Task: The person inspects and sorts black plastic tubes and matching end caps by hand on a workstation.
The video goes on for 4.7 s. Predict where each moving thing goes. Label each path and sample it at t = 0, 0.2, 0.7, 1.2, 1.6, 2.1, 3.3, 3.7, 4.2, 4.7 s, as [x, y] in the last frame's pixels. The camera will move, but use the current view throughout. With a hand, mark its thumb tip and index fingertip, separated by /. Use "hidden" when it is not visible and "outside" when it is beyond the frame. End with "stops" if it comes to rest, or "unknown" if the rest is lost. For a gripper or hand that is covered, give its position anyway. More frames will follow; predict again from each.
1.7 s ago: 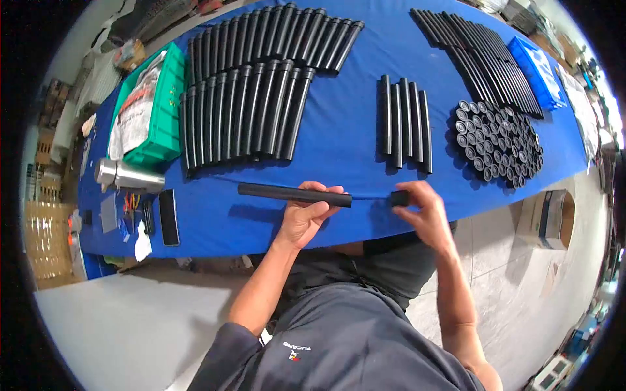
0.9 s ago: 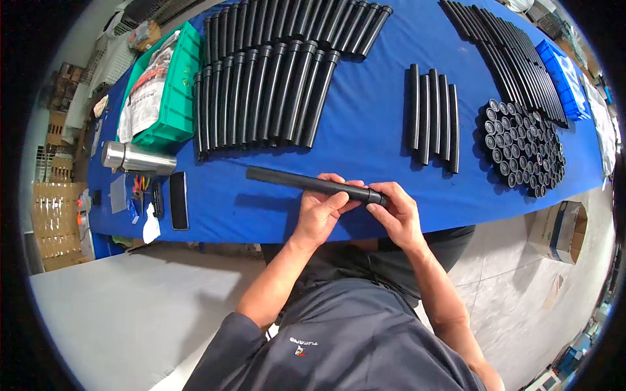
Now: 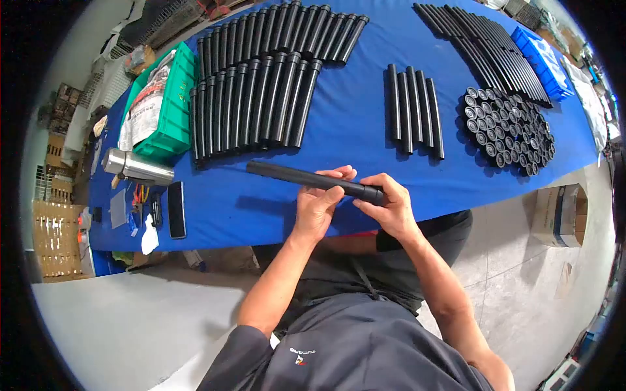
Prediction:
black plastic tube: [310, 180] [315, 181] [313, 180] [321, 183] [325, 183] [326, 186] [316, 184] stops
black round end cap: [375, 195] [378, 190] [375, 190] [381, 194] [386, 193] [389, 193] [381, 196] [379, 200] [383, 200] [378, 200]
left hand: [336, 187]/[336, 169] [322, 184]/[317, 168] [324, 182]/[319, 170] stops
right hand: [356, 203]/[364, 183] [360, 199]/[366, 178] [361, 196]/[364, 177] [359, 200]/[364, 183] [363, 200]/[368, 179] [367, 200]/[370, 182] [365, 201]/[369, 187] [363, 208]/[371, 187] [370, 204]/[373, 190] [367, 204]/[369, 188]

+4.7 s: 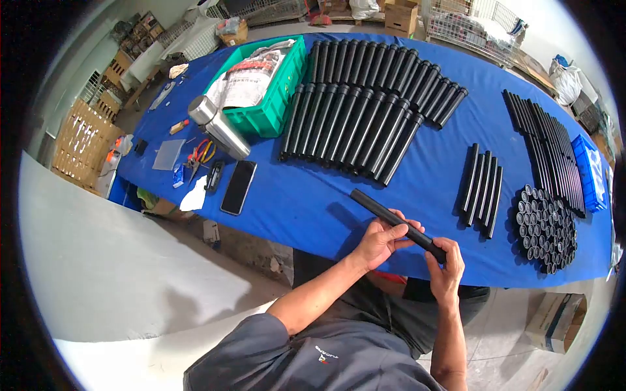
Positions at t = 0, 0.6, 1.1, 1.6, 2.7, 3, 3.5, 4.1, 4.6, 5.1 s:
black plastic tube: [395, 223] [398, 228] [400, 228] [401, 228] [401, 229] [402, 230] [404, 229] [402, 230] [402, 230] [423, 245]
black round end cap: [440, 254] [440, 263] [438, 263] [442, 258] [437, 262] [440, 263] hidden hidden [442, 260] [467, 270]
left hand: [404, 227]/[404, 217] [404, 228]/[407, 220] [405, 228]/[407, 218] [404, 227]/[408, 218] [402, 226]/[407, 218] [401, 226]/[407, 218] [403, 227]/[409, 218] [403, 226]/[408, 217] [403, 227]/[408, 217] [375, 216]/[389, 209]
right hand: [429, 254]/[437, 242] [429, 261]/[435, 250] [427, 259]/[438, 246] [431, 259]/[437, 248] [432, 263]/[438, 248] [435, 261]/[444, 246] [432, 263]/[443, 248] [430, 263]/[442, 249] [434, 262]/[442, 247] [459, 266]/[461, 257]

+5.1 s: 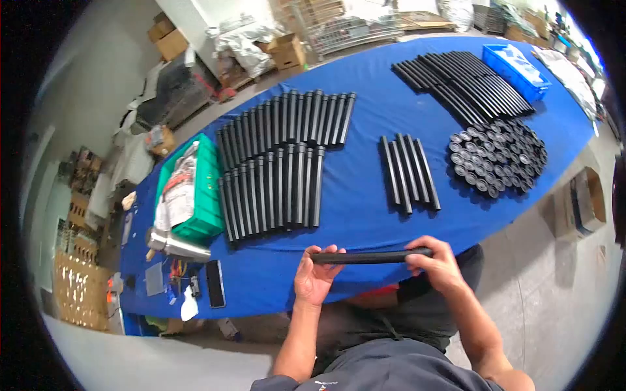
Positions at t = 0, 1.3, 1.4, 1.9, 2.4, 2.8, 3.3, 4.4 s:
black plastic tube: [370, 258] [331, 188] [331, 185] [326, 186] stops
black round end cap: [425, 254] [334, 150] stops
left hand: [307, 261]/[318, 248] [342, 183]/[331, 167] [340, 179]/[331, 163] [336, 181]/[334, 163] [333, 142]/[322, 129] [316, 133]/[314, 121] [342, 128]/[330, 110] [369, 126]/[366, 117]
right hand: [408, 258]/[408, 249] [358, 309]/[354, 311] [356, 309]/[352, 311] [353, 309]/[346, 310] stops

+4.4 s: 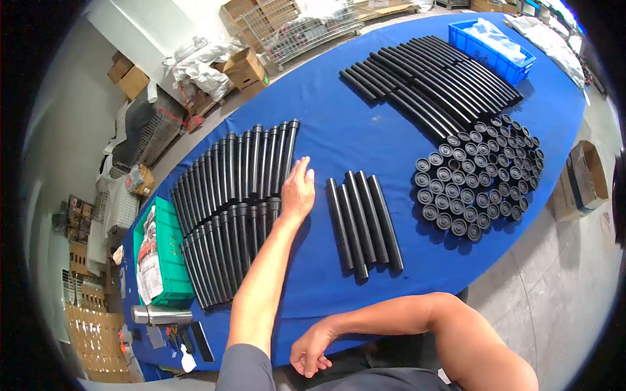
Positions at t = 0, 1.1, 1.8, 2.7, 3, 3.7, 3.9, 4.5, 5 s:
bunch of three black tubes: [433, 109] [433, 109] [433, 109] [433, 109] [433, 109] [433, 109] [433, 109] [433, 109] [443, 100]
left hand: [310, 171]/[306, 159] [314, 184]/[316, 168] stops
right hand: [309, 377]/[309, 374] [324, 340]/[307, 323] [488, 113]/[483, 105] [490, 133]/[480, 124] [484, 135]/[474, 128] [483, 109]/[481, 106] [475, 107]/[478, 110] [479, 104]/[474, 109] [482, 108]/[479, 114]

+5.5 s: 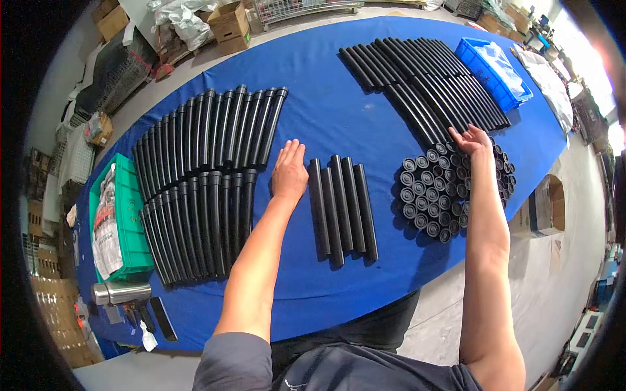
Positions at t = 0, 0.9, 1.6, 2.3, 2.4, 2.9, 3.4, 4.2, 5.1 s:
bunch of three black tubes: [435, 107] [448, 99] [473, 155] [407, 222] [399, 218] [384, 208] [381, 210] [383, 214] [380, 210]
right hand: [469, 124]/[465, 127] [473, 117]/[472, 117] [481, 94]/[474, 97] [377, 173]/[383, 178] [373, 171]/[379, 174] [357, 170]/[361, 171] [357, 168]/[363, 165] [357, 164]/[362, 156] [369, 161]/[366, 150]

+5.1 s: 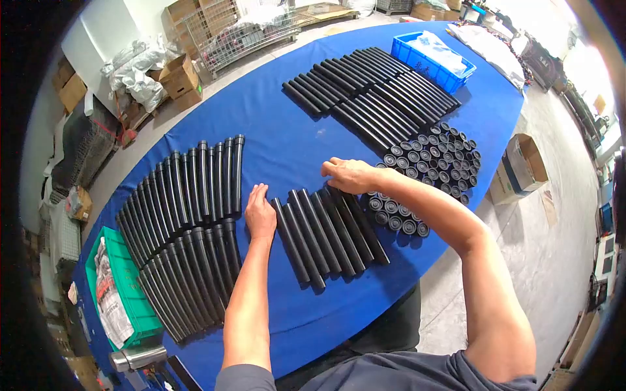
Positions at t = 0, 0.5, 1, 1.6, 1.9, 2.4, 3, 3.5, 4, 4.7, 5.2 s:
bunch of three black tubes: [335, 82] [335, 82] [335, 82] [335, 82] [334, 83] [335, 81] [335, 78] [338, 76] [354, 91] [364, 218] [332, 222]
right hand: [331, 183]/[325, 174] [371, 81]/[368, 92] [376, 76]/[369, 89] [376, 77]/[370, 87] [375, 75]/[369, 88] [370, 79]/[366, 85] [365, 79]/[360, 79] [366, 77]/[366, 77] [382, 65]/[379, 68] [321, 195]/[323, 202] [278, 209]/[284, 213]

